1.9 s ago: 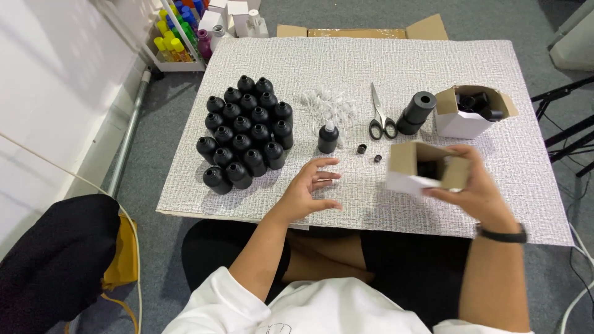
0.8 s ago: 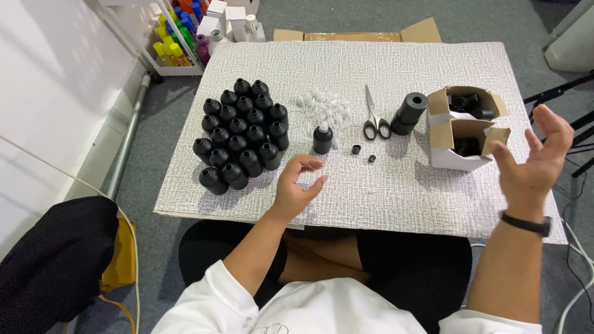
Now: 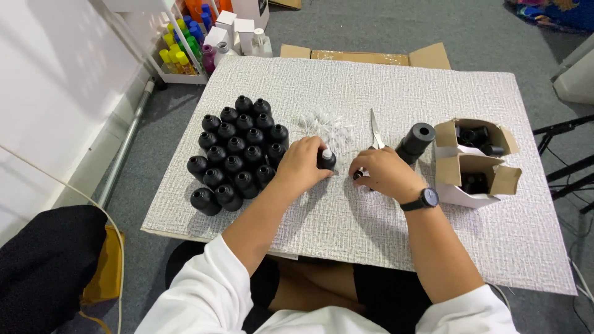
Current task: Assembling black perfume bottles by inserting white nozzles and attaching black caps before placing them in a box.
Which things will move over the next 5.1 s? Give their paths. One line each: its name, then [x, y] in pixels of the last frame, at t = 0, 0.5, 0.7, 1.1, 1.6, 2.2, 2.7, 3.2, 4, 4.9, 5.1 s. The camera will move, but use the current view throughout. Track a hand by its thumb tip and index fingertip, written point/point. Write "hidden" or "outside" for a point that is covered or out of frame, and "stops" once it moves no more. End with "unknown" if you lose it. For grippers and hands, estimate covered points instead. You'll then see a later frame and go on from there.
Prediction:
black perfume bottle with white nozzle: [326, 161] [329, 141] [332, 151] [333, 155] [332, 161] [330, 167] [330, 160] stops
black collar ring: [358, 174] [360, 147] [359, 148] [366, 142] [362, 137] [351, 145] [360, 138] [354, 149] [350, 157] [348, 157] [348, 151]
left hand: [328, 176]/[322, 152] [333, 138]/[328, 122] [337, 148]/[334, 131] [340, 155]/[337, 138] [347, 165]/[343, 150] [344, 173]/[341, 159] [344, 161]/[341, 149] [342, 161]/[339, 148] [343, 167]/[342, 155] [341, 168]/[341, 151] [343, 165]/[344, 149]
right hand: [357, 186]/[354, 174] [357, 152]/[362, 142] [362, 146]/[366, 143] [369, 141]/[371, 142] [358, 149]/[364, 136] [354, 163]/[355, 144] [362, 145]/[362, 139] [357, 154]/[362, 149] [354, 159]/[352, 149] [353, 159]/[348, 151] [349, 154]/[347, 148]

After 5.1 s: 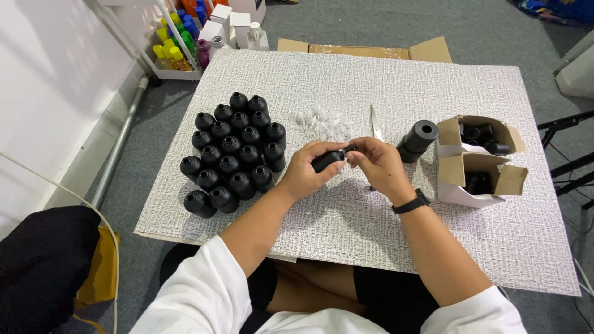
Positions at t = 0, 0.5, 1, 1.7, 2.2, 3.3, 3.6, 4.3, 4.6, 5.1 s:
black perfume bottle with white nozzle: [328, 161] [325, 154] [323, 154] [323, 156] [327, 161] [326, 164] [326, 168] stops
black cylindrical pressing tool: [418, 141] [418, 141] [413, 123] [382, 137] [383, 141] [377, 152] [376, 153] stops
left hand: [344, 164]/[345, 148] [339, 154]/[341, 139] [336, 153]/[337, 138] [338, 157]/[339, 141] [344, 166]/[345, 149] [343, 170]/[343, 155] [340, 176]/[336, 159] [343, 184]/[337, 168] [342, 173]/[333, 160] [346, 176]/[335, 161]
right hand: [351, 153]/[349, 146] [406, 118]/[419, 102] [401, 120]/[409, 106] [398, 122]/[403, 115] [396, 121]/[401, 117] [369, 147]/[380, 135] [373, 136]/[378, 134] [370, 141]/[377, 144] [375, 134]/[379, 141] [372, 133]/[377, 140]

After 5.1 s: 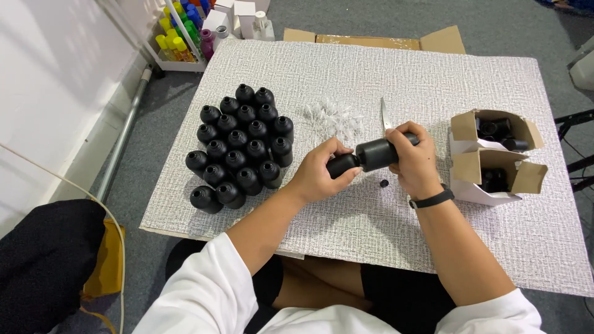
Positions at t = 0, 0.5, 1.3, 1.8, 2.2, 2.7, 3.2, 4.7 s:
black perfume bottle with white nozzle: [342, 165] [344, 167] [342, 157] [346, 159] [349, 165] [342, 157] [347, 166] [350, 154]
black cylindrical pressing tool: [386, 151] [387, 153] [391, 146] [403, 147] [399, 147] [399, 147] [395, 153] [408, 146]
left hand: [358, 172]/[347, 157] [361, 177]/[350, 159] [361, 172]/[352, 149] [356, 165]/[355, 152] [360, 172]/[362, 147] [351, 156]/[346, 156] [363, 175]/[357, 161] [352, 157]/[355, 137]
right hand: [386, 128]/[391, 136] [385, 133]/[390, 138] [393, 122]/[397, 129] [410, 124]/[413, 132] [402, 123]/[404, 133] [409, 122]/[410, 131] [400, 131]/[400, 141] [415, 123]/[416, 132]

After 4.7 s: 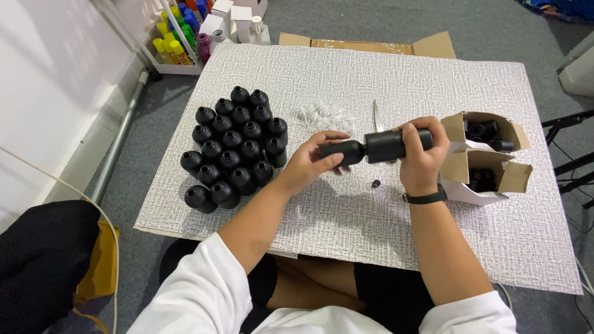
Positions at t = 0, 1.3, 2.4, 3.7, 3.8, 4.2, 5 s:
black perfume bottle with white nozzle: [342, 153] [338, 158] [341, 175] [338, 174] [339, 173] [338, 162] [335, 161]
black cylindrical pressing tool: [397, 145] [389, 145] [391, 153] [373, 157] [374, 156] [388, 147] [383, 149]
left hand: [343, 155]/[347, 137] [350, 169]/[345, 151] [341, 147]/[353, 169] [346, 186]/[336, 168] [347, 185]/[337, 167] [349, 156]/[344, 150] [346, 158]/[341, 162]
right hand: [404, 123]/[404, 131] [396, 123]/[394, 130] [395, 132]/[395, 139] [374, 139]/[374, 142] [376, 139]/[376, 141] [390, 127]/[391, 131] [386, 127]/[388, 135]

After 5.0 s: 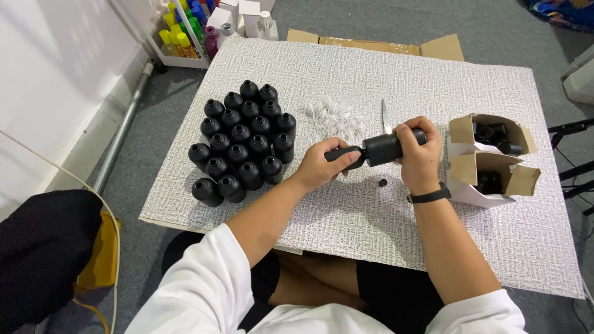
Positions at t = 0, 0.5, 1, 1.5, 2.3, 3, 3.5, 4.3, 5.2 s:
black perfume bottle with white nozzle: [344, 157] [348, 159] [347, 159] [346, 158] [345, 156] [348, 147] [348, 151] [334, 145] [332, 149]
black collar ring: hidden hidden hidden hidden hidden [367, 135] [359, 131] [343, 125] [341, 130]
black cylindrical pressing tool: [394, 146] [396, 147] [391, 149] [397, 145] [391, 144] [431, 124] [427, 123] [431, 126] [431, 126]
left hand: [356, 154]/[350, 158] [360, 153]/[354, 159] [360, 157]/[352, 160] [357, 148]/[350, 160] [357, 151]/[349, 159] [353, 137]/[351, 140] [355, 142]/[353, 136] [335, 124]/[339, 131] [332, 130]/[339, 133]
right hand: [398, 124]/[399, 132] [398, 126]/[398, 131] [395, 130]/[395, 136] [404, 125]/[403, 131] [395, 125]/[396, 130] [419, 118]/[436, 101] [415, 124]/[427, 102] [359, 197]/[375, 167] [367, 199]/[366, 173]

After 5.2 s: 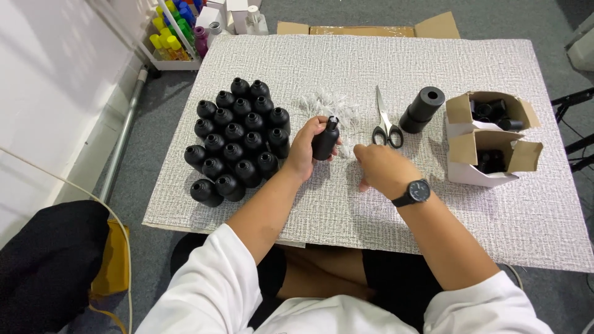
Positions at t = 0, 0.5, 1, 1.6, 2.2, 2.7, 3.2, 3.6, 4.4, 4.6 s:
black collar ring: [332, 122] [342, 122] [350, 131] [348, 134] [340, 125] [341, 125] [344, 128] stops
small black spray cap: hidden hidden hidden [354, 131] [360, 118] [358, 119] [356, 121] stops
left hand: [323, 122]/[330, 125] [333, 123]/[335, 123] [332, 120]/[336, 135] [335, 126]/[332, 139] [323, 119]/[324, 132] [324, 120]/[324, 131] [327, 121]/[327, 133] stops
right hand: [364, 190]/[362, 164] [362, 197]/[362, 178] [367, 133]/[358, 120] [353, 138]/[350, 127] [369, 118]/[362, 106] [370, 116]/[363, 108] [366, 120]/[362, 112] [363, 124]/[361, 116] stops

